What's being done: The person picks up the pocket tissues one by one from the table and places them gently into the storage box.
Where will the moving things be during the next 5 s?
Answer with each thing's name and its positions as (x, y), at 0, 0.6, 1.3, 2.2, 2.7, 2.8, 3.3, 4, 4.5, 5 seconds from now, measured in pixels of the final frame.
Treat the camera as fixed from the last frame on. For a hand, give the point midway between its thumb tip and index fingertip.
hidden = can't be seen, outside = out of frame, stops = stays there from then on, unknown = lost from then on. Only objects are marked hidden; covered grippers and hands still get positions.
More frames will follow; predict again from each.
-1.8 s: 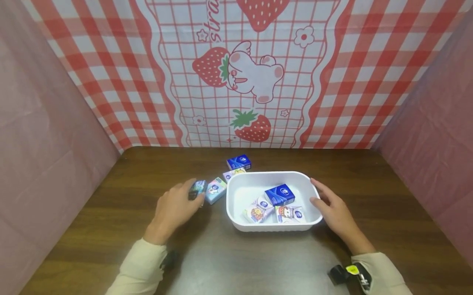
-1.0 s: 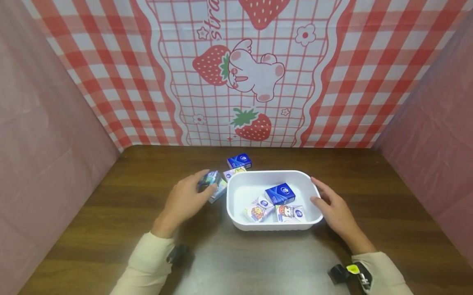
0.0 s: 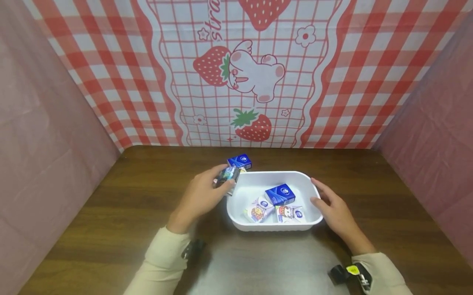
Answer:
black and teal tissue pack: (228, 178) (240, 179) (248, 182) (252, 183) (256, 184) (256, 184) (259, 186) (261, 187) (262, 187) (269, 186)
left hand: (235, 172) (247, 174) (256, 177) (259, 180) (263, 182) stops

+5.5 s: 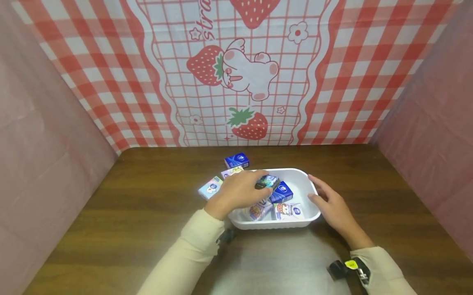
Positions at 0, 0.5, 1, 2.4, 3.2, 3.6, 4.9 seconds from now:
black and teal tissue pack: (268, 184) (275, 184) (281, 184) (291, 188) (294, 190) (295, 190) (298, 189)
left hand: (275, 181) (282, 181) (287, 182) (297, 188) (299, 188) (300, 189) (302, 185)

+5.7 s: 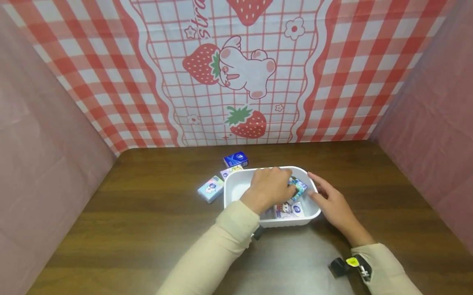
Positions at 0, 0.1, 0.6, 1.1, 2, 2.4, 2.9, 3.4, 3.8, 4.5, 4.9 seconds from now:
left hand: (295, 183) (293, 184) (291, 180) (286, 179) (263, 175) (250, 173) (236, 176) (231, 180) (226, 179) (220, 183) (219, 184)

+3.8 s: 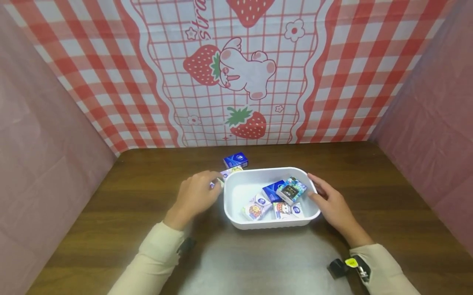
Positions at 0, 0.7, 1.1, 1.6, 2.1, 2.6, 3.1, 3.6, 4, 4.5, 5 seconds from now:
left hand: (226, 180) (220, 183) (219, 184) (217, 186) (216, 189) stops

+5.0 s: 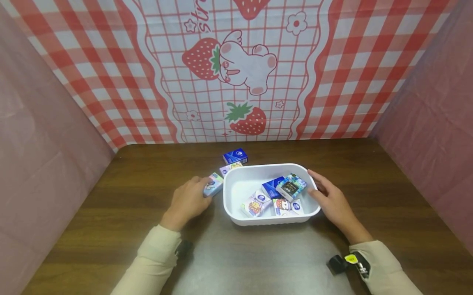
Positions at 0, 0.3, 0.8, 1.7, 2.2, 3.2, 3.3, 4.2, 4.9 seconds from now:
left hand: (216, 187) (216, 187) (215, 186) (216, 184) (215, 183) (211, 180) stops

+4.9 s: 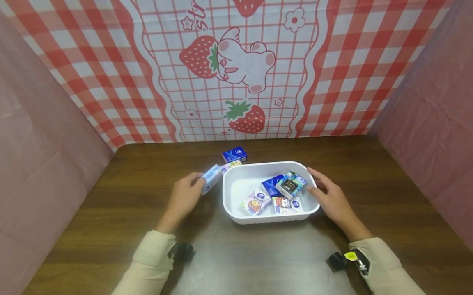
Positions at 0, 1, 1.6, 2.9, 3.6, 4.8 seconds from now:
light blue tissue pack: (211, 178) (213, 175) (214, 174) (225, 171) (238, 169) (248, 172)
left hand: (210, 176) (212, 174) (212, 173) (221, 170) (235, 167) (249, 171)

